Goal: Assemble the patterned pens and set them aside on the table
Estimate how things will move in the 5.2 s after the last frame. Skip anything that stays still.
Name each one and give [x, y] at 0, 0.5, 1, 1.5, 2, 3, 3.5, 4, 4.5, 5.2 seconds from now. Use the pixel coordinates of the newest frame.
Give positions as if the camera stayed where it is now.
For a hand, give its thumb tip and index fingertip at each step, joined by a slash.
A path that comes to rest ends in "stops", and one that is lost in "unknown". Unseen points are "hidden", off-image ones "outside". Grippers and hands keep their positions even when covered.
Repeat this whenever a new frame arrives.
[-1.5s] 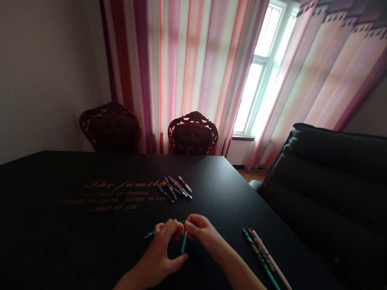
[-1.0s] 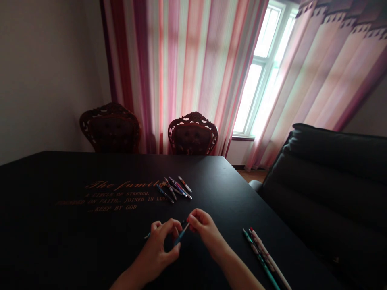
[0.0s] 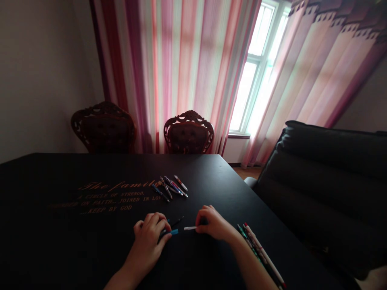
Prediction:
blue patterned pen: [166, 232] [169, 226] [169, 226] [169, 229] [166, 232] [163, 224] [164, 224] [166, 223] [169, 221] [172, 224]
left hand: [168, 234]/[170, 232] [171, 226]/[170, 227] [172, 227]/[171, 228] [171, 230]/[169, 231] [173, 232]/[171, 234] [163, 229]/[164, 231] [164, 229]/[166, 231] [163, 227]/[164, 220] [160, 226]/[164, 224] [167, 229]/[168, 228]
right hand: [197, 230]/[197, 225] [190, 223]/[191, 221] [187, 220]/[190, 218] [180, 228]/[185, 225] [176, 232]/[182, 229] [199, 207]/[200, 208] [196, 210]/[197, 210] [191, 214]/[192, 213] [195, 210]/[195, 210] [191, 219]/[190, 213]

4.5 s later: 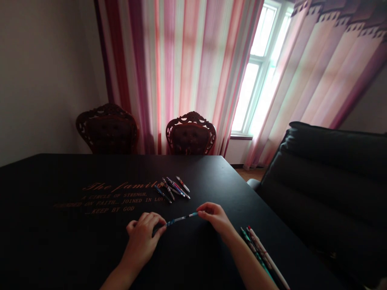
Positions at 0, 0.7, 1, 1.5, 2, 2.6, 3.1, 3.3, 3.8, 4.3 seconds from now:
blue patterned pen: [171, 222] [174, 226] [175, 229] [175, 228] [174, 226] [174, 223] [177, 217] [176, 215] [209, 201] [272, 252]
left hand: [162, 227]/[166, 226] [169, 231]/[171, 229] [172, 233]/[173, 232] [173, 231]/[173, 230] [173, 230]/[172, 229] [170, 222]/[168, 219] [160, 211]/[165, 216] [157, 208]/[163, 215] [159, 212]/[163, 212] [166, 219]/[168, 217]
right hand: [197, 212]/[198, 212] [193, 221]/[193, 215] [188, 216]/[192, 230] [187, 218]/[190, 227] [185, 224]/[188, 225] [186, 221]/[188, 217] [189, 216]/[191, 213] [188, 219]/[190, 215] [218, 205]/[218, 204] [287, 267]/[284, 270]

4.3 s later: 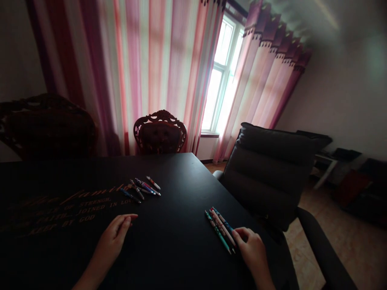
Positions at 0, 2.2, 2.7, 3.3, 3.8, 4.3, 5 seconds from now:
black patterned pen: hidden [150, 221] [147, 227] [147, 224] [147, 221] [146, 220] [133, 225]
left hand: [133, 219]/[136, 217] [141, 233]/[141, 226] [147, 234]/[140, 230] [138, 228]/[138, 230] [139, 225]/[139, 228] [137, 223]/[136, 227] [133, 229]/[134, 225]

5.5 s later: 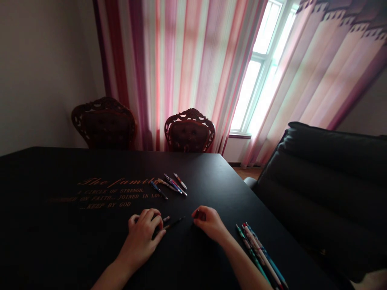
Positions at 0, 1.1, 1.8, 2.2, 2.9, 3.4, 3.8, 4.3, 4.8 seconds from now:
black patterned pen: [162, 222] [162, 220] [167, 221] [169, 225] [162, 221] [163, 222] [165, 222] [163, 221] [171, 219]
left hand: [161, 230]/[163, 228] [168, 240]/[168, 232] [169, 225]/[167, 223] [171, 230]/[170, 228] [160, 227]/[163, 228] [161, 224]/[163, 225] [165, 226]/[166, 228] [157, 224]/[161, 221] [161, 224]/[163, 222]
right hand: [196, 220]/[193, 216] [198, 226]/[194, 217] [189, 223]/[190, 221] [186, 224]/[186, 222] [202, 207]/[201, 206] [201, 209]/[200, 207] [193, 218]/[192, 215] [199, 209]/[199, 208] [196, 213]/[196, 210]

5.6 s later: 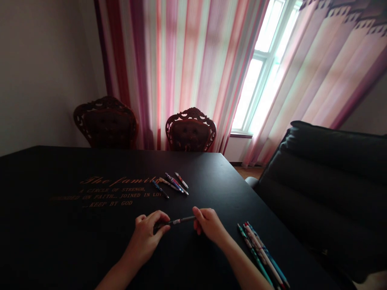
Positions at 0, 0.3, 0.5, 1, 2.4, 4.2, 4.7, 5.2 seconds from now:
black patterned pen: [176, 222] [177, 221] [176, 219] [176, 221] [188, 209] hidden hidden hidden
reddish patterned pen barrel: hidden hidden hidden hidden [173, 181] [175, 182] [174, 200] [172, 223]
left hand: [169, 226]/[169, 223] [170, 226]/[169, 223] [170, 224]/[169, 221] [171, 225]/[170, 222] [158, 204]/[166, 206] [158, 218]/[164, 202] unknown
right hand: [192, 208]/[195, 227] [192, 208]/[197, 229] [192, 210]/[193, 220] [193, 208]/[197, 228] [202, 210]/[201, 209] [186, 184]/[185, 196] unknown

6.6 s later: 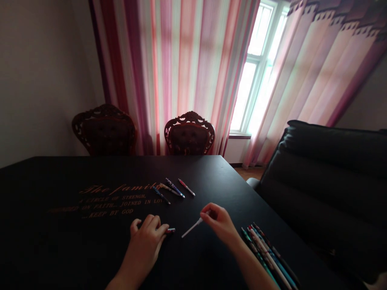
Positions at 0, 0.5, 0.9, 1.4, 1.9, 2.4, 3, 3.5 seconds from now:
translucent white pen grip tip: [203, 218] [202, 218] [199, 221] [197, 222] [195, 223] [198, 218] [190, 224] [195, 229]
white ink refill: [190, 230] [190, 230] [186, 233] [184, 235] [179, 234] [178, 236] [173, 244] [170, 246]
left hand: [160, 234]/[171, 231] [155, 232]/[168, 231] [150, 234]/[169, 228] [152, 237]/[172, 228] [170, 239]/[172, 235] [165, 242]/[168, 242] [162, 247]/[160, 245] [160, 227]/[161, 226]
right hand: [201, 214]/[202, 216] [200, 215]/[201, 217] [198, 217]/[199, 219] [194, 219]/[196, 222] [193, 225]/[191, 224] [201, 218]/[199, 217] [194, 218]/[194, 222] [198, 227]/[196, 225]

